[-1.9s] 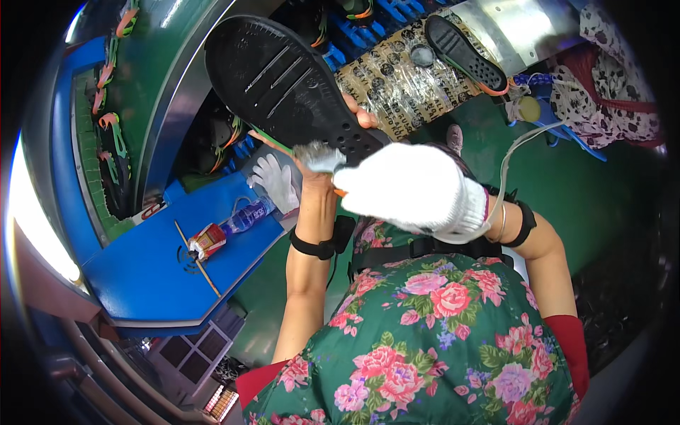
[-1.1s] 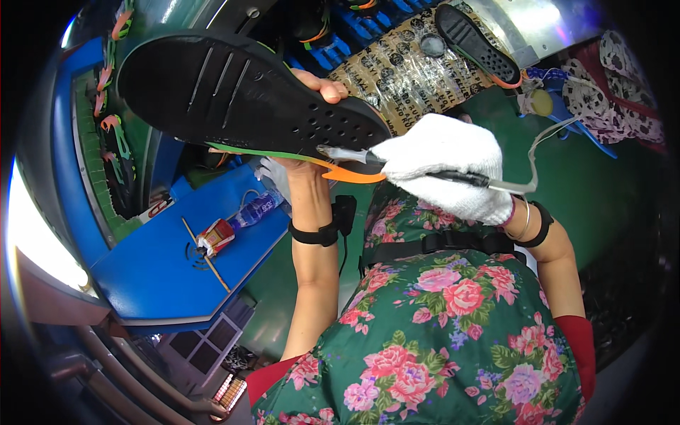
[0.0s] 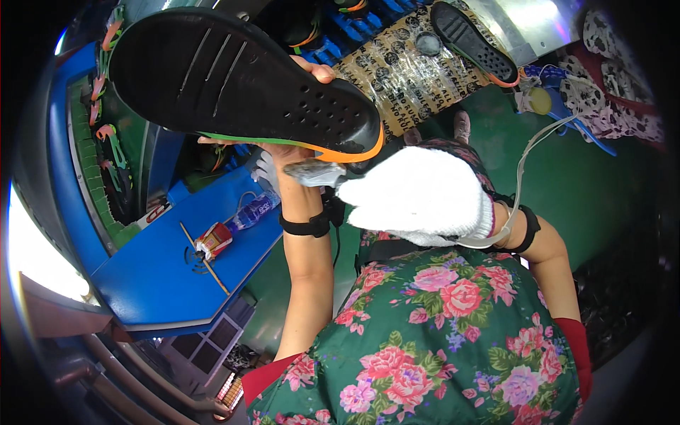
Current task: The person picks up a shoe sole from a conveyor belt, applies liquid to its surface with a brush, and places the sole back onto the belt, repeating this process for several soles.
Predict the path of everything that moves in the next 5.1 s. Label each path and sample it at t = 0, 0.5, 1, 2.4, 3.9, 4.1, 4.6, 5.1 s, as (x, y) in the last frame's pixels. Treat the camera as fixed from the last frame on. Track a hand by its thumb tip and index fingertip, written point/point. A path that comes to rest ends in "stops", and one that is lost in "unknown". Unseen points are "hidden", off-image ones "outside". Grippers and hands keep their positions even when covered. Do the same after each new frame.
glue brush with feed tube: (342, 178) (381, 163) (376, 207) (375, 113) (345, 79) (339, 104) (342, 164) (354, 147)
black sole with orange-green trim: (250, 90) (255, 87) (262, 90) (351, 116) (355, 98) (324, 95) (286, 79) (274, 93)
left hand: (212, 141)/(286, 64) (242, 109)/(308, 70) (286, 105)/(339, 92) (333, 116)/(370, 100) (315, 110)/(371, 76) (280, 115)/(348, 56) (253, 112)/(324, 37) (248, 110)/(297, 39)
right hand: (378, 213)/(354, 211) (405, 180)/(395, 170) (408, 223)/(392, 211) (404, 140)/(387, 127) (383, 127)/(363, 113) (382, 132)/(365, 120) (382, 195)/(363, 190) (389, 175)/(377, 170)

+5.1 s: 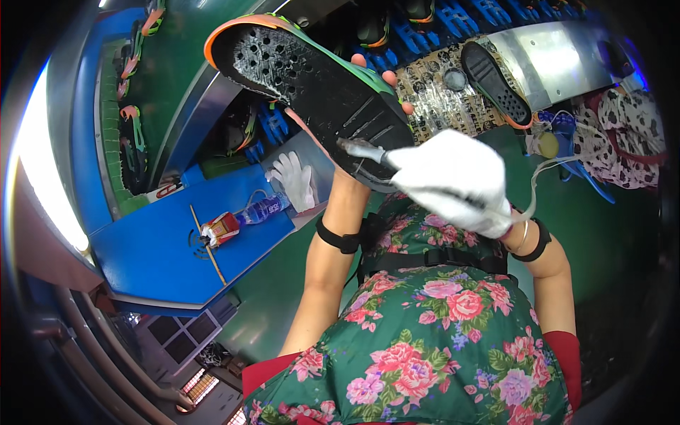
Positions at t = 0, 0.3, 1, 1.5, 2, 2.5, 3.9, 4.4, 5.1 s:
glue brush with feed tube: (386, 158) (390, 163) (391, 183) (414, 146) (424, 158) (473, 106) (471, 124) (480, 119) (371, 112)
black sole with orange-green trim: (317, 98) (342, 89) (379, 97) (395, 99) (362, 119) (248, 187) hidden hidden hidden
black sole with orange-green trim: hidden hidden hidden hidden hidden hidden hidden outside (364, 119)
left hand: (288, 107)/(348, 54) (280, 115)/(392, 73) (309, 91)/(388, 80) (349, 94)/(399, 84) (329, 133)/(366, 112) (235, 247)/(282, 155) outside outside (352, 135)/(394, 115)
right hand: (410, 188)/(402, 181) (412, 204)/(403, 196) (410, 214)/(395, 203) (436, 152)/(429, 145) (443, 168)/(441, 159) (492, 110)/(490, 95) (486, 125)/(482, 113) (496, 122)/(492, 107) (397, 122)/(387, 102)

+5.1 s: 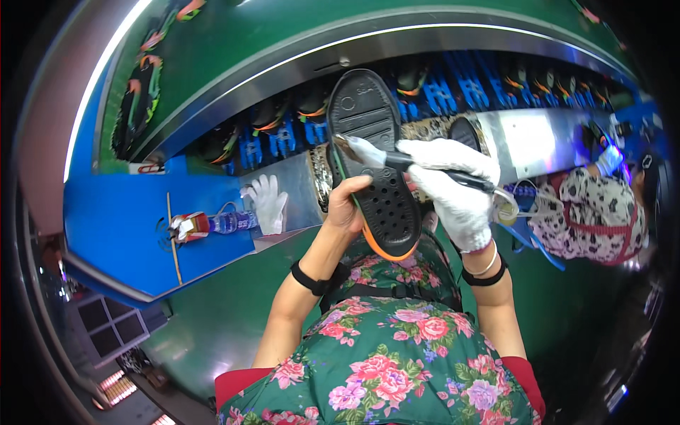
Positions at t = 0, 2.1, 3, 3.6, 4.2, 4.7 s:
glue brush with feed tube: (395, 160) (374, 200) (383, 210) (388, 209) (385, 207) (390, 203)
black sole with orange-green trim: (372, 165) (354, 153) (343, 138) (332, 123) (342, 115) (347, 114)
left hand: (360, 175)/(395, 169) (302, 159)/(390, 162) (277, 144)/(372, 132) (306, 129)/(367, 127) (285, 128)/(375, 114) (280, 128)/(375, 112)
right hand: (413, 174)/(410, 157) (384, 230)/(373, 217) (391, 239)/(390, 226) (399, 235)/(398, 226) (388, 239)/(387, 225) (399, 233)/(403, 216)

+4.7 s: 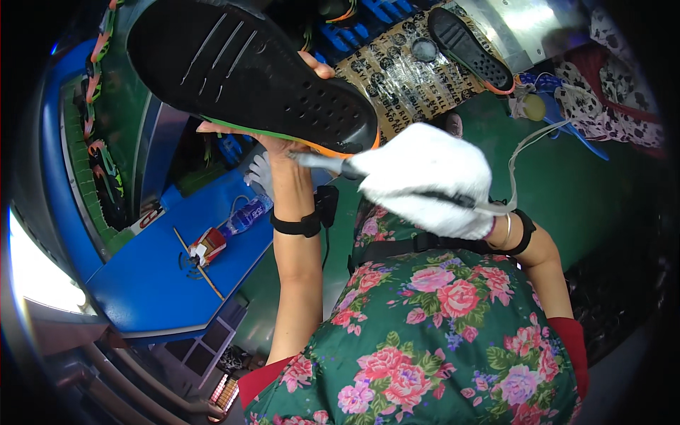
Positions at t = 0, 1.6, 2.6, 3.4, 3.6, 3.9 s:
glue brush with feed tube: (350, 168) (369, 184) (385, 108) (331, 135) (290, 122) (280, 135)
black sole with orange-green trim: (257, 80) (359, 80) (374, 107) (331, 124) (338, 130) (347, 125)
left hand: (200, 141)/(289, 57) (274, 72)/(368, 61) (336, 94)/(371, 91) (299, 155)/(349, 115) (295, 146)/(349, 105) (312, 135)/(362, 102)
right hand: (379, 199)/(369, 182) (399, 221)/(376, 220) (417, 110)/(407, 102) (370, 148)/(353, 139) (348, 154)/(315, 145) (333, 176)/(288, 170)

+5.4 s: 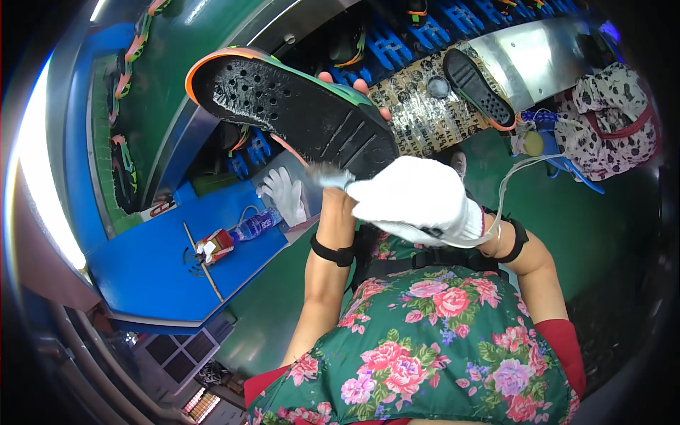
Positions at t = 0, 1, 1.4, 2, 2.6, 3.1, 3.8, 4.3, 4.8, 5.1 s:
glue brush with feed tube: (351, 184) (361, 218) (365, 226) (351, 136) (414, 128) (464, 124) (446, 108) (362, 114) (338, 130) (338, 124)
black sole with orange-green trim: (300, 115) (324, 112) (351, 114) (328, 141) hidden hidden hidden hidden hidden hidden
black sole with orange-green trim: hidden hidden hidden hidden hidden hidden (255, 79) (355, 134) (366, 133) (361, 134)
left hand: (272, 130)/(322, 74) (264, 125)/(357, 92) (298, 109)/(351, 96) (284, 159)/(344, 128) (150, 171)/(159, 144) outside (260, 119)/(236, 101) (306, 158)/(352, 117) (318, 153)/(376, 113) (313, 158)/(376, 120)
right hand: (380, 211)/(362, 200) (390, 237)/(371, 231) (394, 237)/(379, 232) (385, 134)/(374, 124) (429, 128)/(424, 116) (479, 131)/(476, 117) (467, 113)/(452, 94) (389, 124)/(379, 105) (382, 150)/(366, 134) (377, 162)/(362, 147)

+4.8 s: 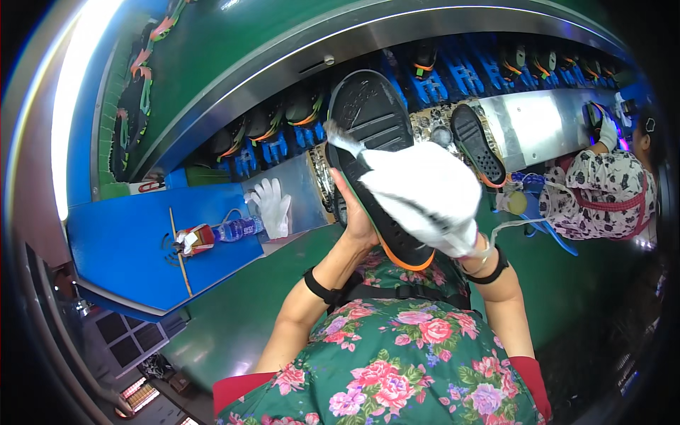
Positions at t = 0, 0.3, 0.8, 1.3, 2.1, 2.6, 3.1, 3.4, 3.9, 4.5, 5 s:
glue brush with feed tube: (363, 157) (364, 152) (381, 146) (370, 191) (380, 203) (388, 202) (389, 207) (394, 202) (386, 203) (400, 210) (390, 233)
black sole with orange-green trim: (377, 165) (369, 164) (354, 162) (346, 153) (337, 135) (328, 127) (321, 118) (319, 110) (326, 113) (351, 111) (371, 137)
left hand: (328, 172)/(389, 149) (319, 175)/(386, 154) (318, 166)/(385, 152) (310, 160)/(384, 158) (283, 150)/(372, 138) (280, 140)/(364, 128) (284, 130)/(362, 122) (279, 130)/(359, 114) (257, 138)/(367, 107) (304, 118)/(390, 120) (298, 104)/(404, 120)
right hand: (397, 185)/(389, 168) (389, 195)/(381, 178) (393, 193)/(382, 175) (393, 216)/(384, 199) (391, 231)/(383, 219) (402, 228)/(399, 217) (405, 229)/(403, 218) (407, 229)/(404, 217) (396, 234)/(393, 223) (412, 232)/(414, 222) (409, 253)/(404, 243)

